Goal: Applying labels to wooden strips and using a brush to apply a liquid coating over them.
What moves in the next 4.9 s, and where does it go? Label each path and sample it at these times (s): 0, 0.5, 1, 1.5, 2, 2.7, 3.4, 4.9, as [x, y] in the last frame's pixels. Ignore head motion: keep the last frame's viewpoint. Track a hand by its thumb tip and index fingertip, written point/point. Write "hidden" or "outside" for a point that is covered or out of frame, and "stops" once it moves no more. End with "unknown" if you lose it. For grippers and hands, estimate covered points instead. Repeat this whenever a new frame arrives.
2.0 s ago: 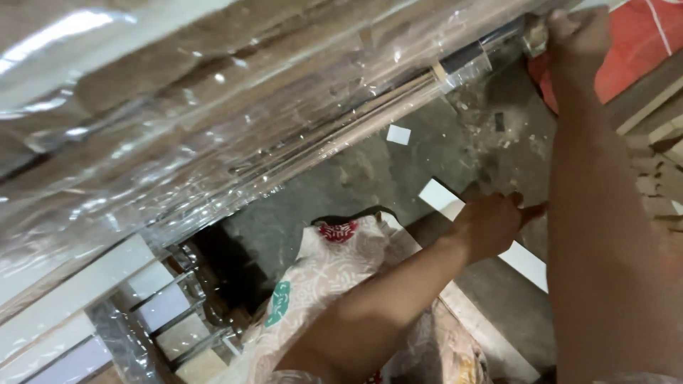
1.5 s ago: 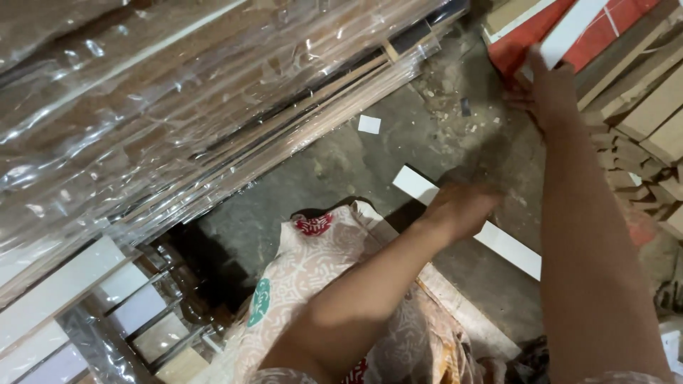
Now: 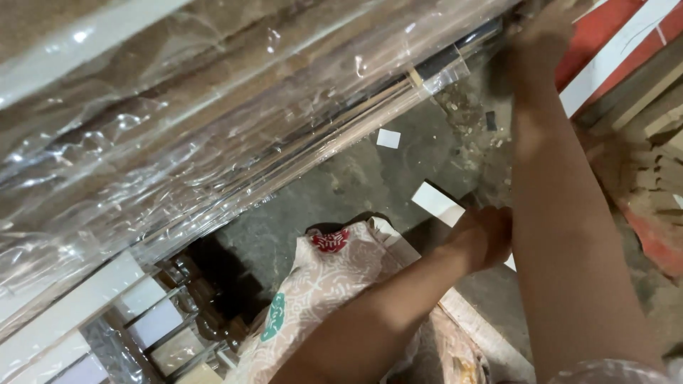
white-faced wooden strip: hidden hidden hidden [560, 92] [560, 92] [560, 92] [560, 92] [618, 252]
tan wooden strip: hidden [586, 15] [579, 48] [586, 83] [675, 73] outside hidden hidden
left hand: [510, 230]/[503, 236] [509, 227]/[523, 223] [507, 234]/[503, 244] [511, 239]/[518, 229] [512, 238]/[519, 222] [498, 237]/[509, 222] [498, 238]/[498, 231] [515, 218]/[525, 212]
right hand: [556, 4]/[567, 4] [534, 40]/[562, 27] [508, 105]/[515, 96] [539, 164]/[577, 148] [665, 142]/[644, 142] outside [673, 205]/[646, 195] [652, 345]/[621, 327]

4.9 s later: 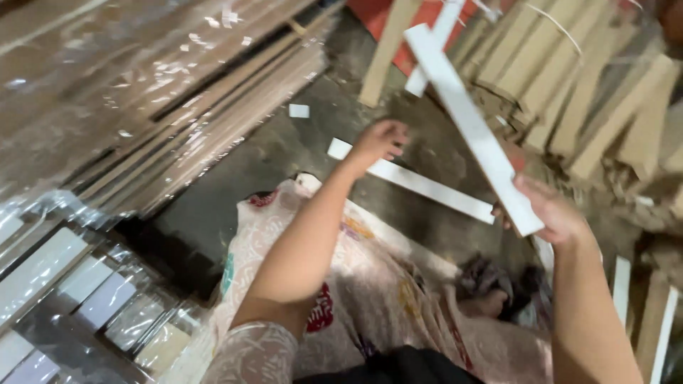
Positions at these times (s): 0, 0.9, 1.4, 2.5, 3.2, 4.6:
white-faced wooden strip: [473, 130] [492, 258] [543, 268] [578, 288] [482, 322] [439, 240]
dark crumpled rag: [499, 286] [495, 269] [557, 336] [537, 316] [537, 291] [518, 306]
left hand: [397, 135]/[405, 130] [421, 275]/[439, 287] [508, 280]/[513, 288] [552, 372]/[535, 319] outside/[426, 349] [379, 224]/[385, 219]
right hand: [519, 182]/[502, 184] [522, 292]/[530, 295] [599, 350]/[604, 338] [548, 335]/[566, 314] [572, 285]/[576, 289] [463, 263]/[471, 236]

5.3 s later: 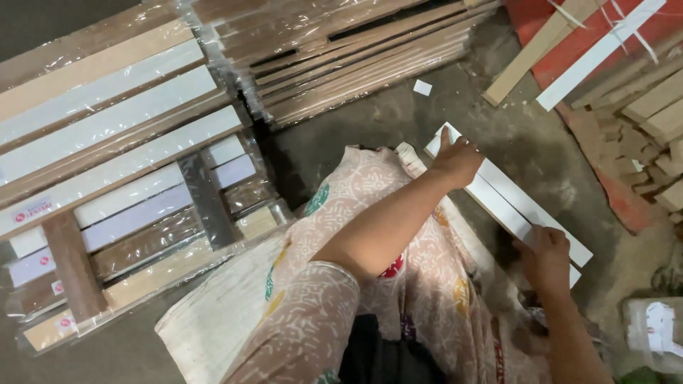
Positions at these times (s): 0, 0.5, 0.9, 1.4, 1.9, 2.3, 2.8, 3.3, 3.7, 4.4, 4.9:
white-faced wooden strip: [502, 209] [484, 199] stops
cream-faced wooden strip: [555, 34] [555, 34] [544, 17] [576, 28] [603, 43] [544, 183] [566, 266] [665, 274] [668, 268] outside [620, 369]
dark crumpled rag: [576, 324] [576, 324] [576, 324] [576, 324] [576, 324] [576, 324] [576, 324] [646, 381] [628, 346] [657, 321] outside
left hand: [463, 165]/[471, 167] [463, 166]/[477, 154] [467, 167]/[478, 148] [469, 167]/[480, 148] [469, 161]/[476, 146] [489, 129]/[498, 172] [484, 235]/[494, 240] [578, 255]/[590, 266] [588, 263]/[584, 256] [602, 298]/[591, 304] [520, 339]/[527, 337]
right hand: [520, 246]/[530, 228] [521, 132]/[530, 126] [485, 74]/[513, 65] [539, 61]/[553, 74] [566, 118]/[588, 128] [604, 278]/[635, 249] [602, 324]/[632, 336] [682, 381]/outside [589, 342]/[585, 329] [573, 329]/[619, 303] [676, 351]/outside

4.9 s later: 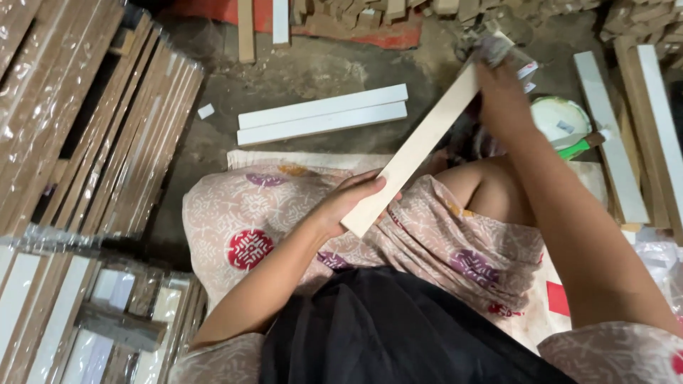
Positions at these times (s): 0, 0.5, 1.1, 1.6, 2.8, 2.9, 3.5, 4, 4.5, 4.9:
cream-faced wooden strip: [425, 139] [401, 138] [448, 98] [453, 95] [442, 71] [443, 66] [365, 145] [313, 156] [329, 148] [326, 140]
dark crumpled rag: [489, 53] [489, 111] [461, 106] [450, 121] [439, 134] [449, 135] [456, 148] stops
left hand: [382, 183]/[396, 177] [329, 202]/[339, 191] [392, 141]/[399, 155] [394, 141]/[404, 153] [406, 107]/[416, 121] [409, 101]/[420, 117] [317, 165]/[338, 142] [266, 156]/[265, 150] [244, 154]/[234, 150] [247, 155]/[237, 146]
right hand: [486, 93]/[479, 61] [526, 101]/[523, 77] [455, 114]/[457, 102] [440, 132]/[444, 122] [440, 148]/[431, 139] [430, 154]/[427, 142] [436, 143]/[429, 78] [383, 158]/[381, 141] [404, 140]/[422, 112] [393, 132]/[420, 105]

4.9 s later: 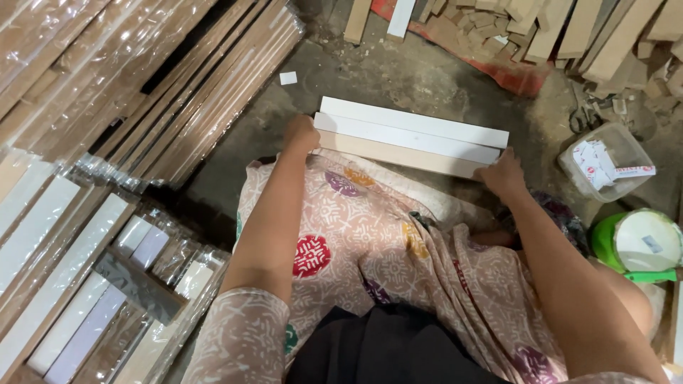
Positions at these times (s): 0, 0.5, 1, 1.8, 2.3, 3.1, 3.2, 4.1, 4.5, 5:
white-faced wooden strip: [407, 138] [417, 123] [406, 113] stops
cream-faced wooden strip: [400, 156] [411, 142] [409, 132] stops
white-faced wooden strip: [359, 20] [359, 20] [359, 20] outside [394, 29] [431, 140] [457, 165] [576, 107] [610, 130] [547, 193]
dark crumpled rag: [555, 217] [555, 217] [555, 217] [555, 217] [555, 217] [555, 217] [555, 217] [536, 197] [552, 190] [585, 145]
left hand: [316, 144]/[308, 131] [330, 139]/[321, 119] [355, 93]/[340, 82] [356, 96]/[359, 84] [356, 99]/[361, 82] [359, 88]/[403, 151] [395, 144]/[398, 180] [533, 131]/[532, 144] [566, 151]/[548, 163] [478, 239]/[492, 209]
right hand: [473, 170]/[512, 150] [487, 152]/[515, 132] [464, 96]/[471, 81] [378, 9]/outside outside [528, 175]/[525, 141] [545, 184]/[543, 144] [543, 230]/[544, 197] [527, 223]/[529, 202] [577, 166]/[598, 145]

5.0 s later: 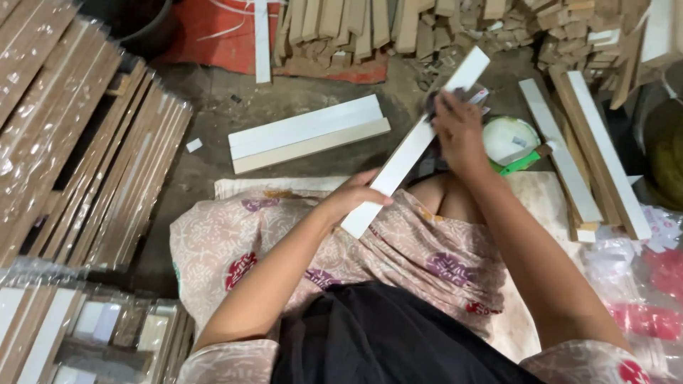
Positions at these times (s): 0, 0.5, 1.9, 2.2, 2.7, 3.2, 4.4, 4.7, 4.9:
white-faced wooden strip: [414, 144] [387, 177] [326, 178] [321, 172] [319, 153] [314, 149] stops
white-faced wooden strip: [263, 39] [263, 39] [263, 39] [263, 39] [263, 39] [263, 39] [296, 41] [326, 109] [342, 162]
dark crumpled rag: [440, 105] [467, 133] [434, 161] stops
left hand: [389, 203]/[394, 177] [336, 242]/[352, 205] [242, 190]/[242, 194] [236, 185]/[239, 190] [237, 174]/[239, 165] [239, 150]/[235, 134] [247, 147]/[248, 134] [246, 121]/[293, 144] [255, 137]/[296, 178]
right hand: [432, 119]/[434, 98] [485, 91]/[479, 103] [399, 162]/[410, 132] [403, 153]/[412, 125] [399, 134]/[406, 110] [269, 81]/[271, 74] [322, 50]/[315, 53] [406, 125]/[391, 131] [427, 145]/[414, 147]

